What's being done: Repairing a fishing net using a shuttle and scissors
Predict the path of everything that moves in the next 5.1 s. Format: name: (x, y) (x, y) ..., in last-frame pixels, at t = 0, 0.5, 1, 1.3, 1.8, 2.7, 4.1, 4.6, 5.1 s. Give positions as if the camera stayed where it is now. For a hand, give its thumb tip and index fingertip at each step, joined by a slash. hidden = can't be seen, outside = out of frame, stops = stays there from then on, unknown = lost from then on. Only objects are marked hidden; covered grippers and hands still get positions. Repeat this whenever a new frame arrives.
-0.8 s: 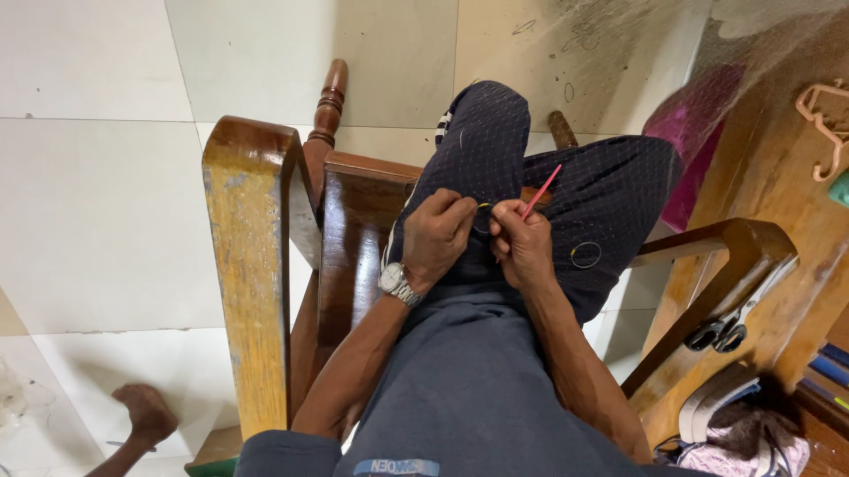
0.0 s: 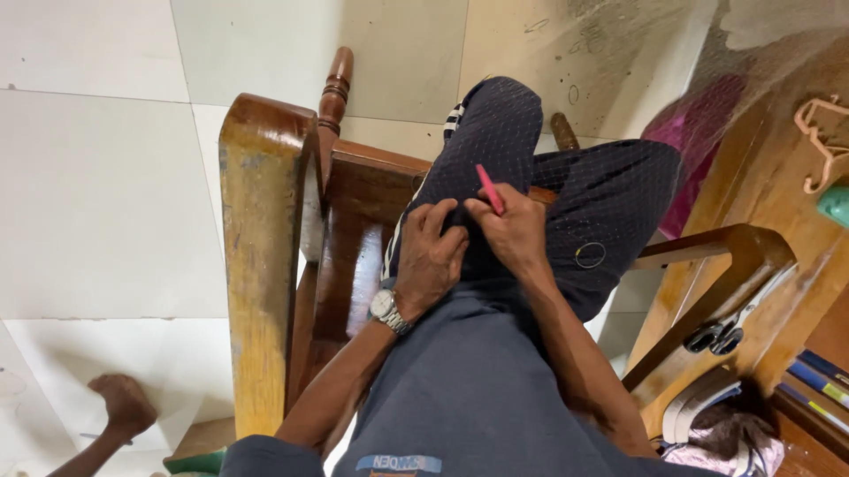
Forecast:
pink netting shuttle: (492, 193) (517, 188) (519, 182) (514, 186) (516, 190) (565, 231) (464, 200) (485, 160) (478, 162)
translucent fishing net: (590, 152) (586, 153) (590, 159) (594, 166) (600, 165) stops
left hand: (467, 237)/(463, 236) (466, 242)/(462, 241) (469, 216)/(476, 198) (473, 229)/(474, 207) (473, 223)/(475, 220) (469, 226)/(476, 218) (476, 228)/(472, 223) (476, 226)/(470, 230) (469, 216)/(466, 224)
right hand: (469, 202)/(479, 192) (481, 206)/(483, 207) (482, 207)/(484, 205) (479, 213)/(481, 211) (485, 217)/(485, 214) (581, 243)/(581, 226) (462, 204)/(459, 201) (490, 166)/(472, 164) (476, 166)/(466, 167)

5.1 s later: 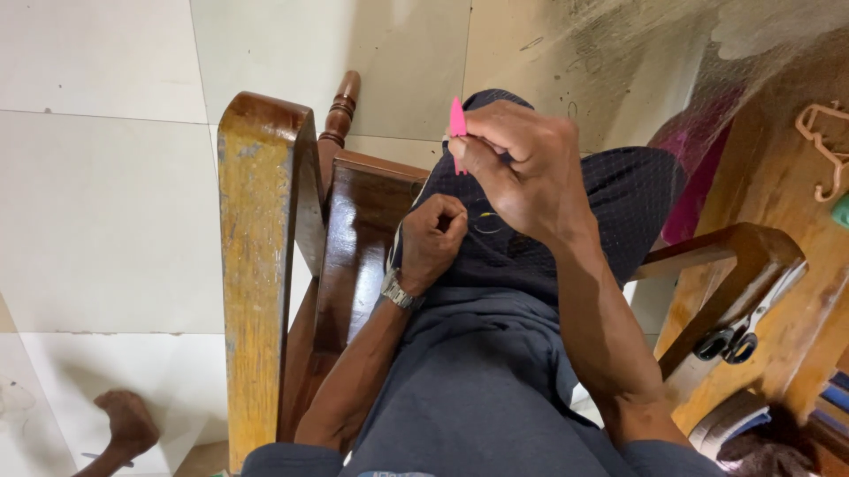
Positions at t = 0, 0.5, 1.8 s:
pink netting shuttle: (458, 134) (454, 135) (412, 128)
left hand: (463, 212)/(460, 219) (461, 211)/(457, 213) (456, 206)/(444, 210)
right hand: (456, 138)/(447, 139) (447, 144)/(437, 141) (399, 138)/(395, 131)

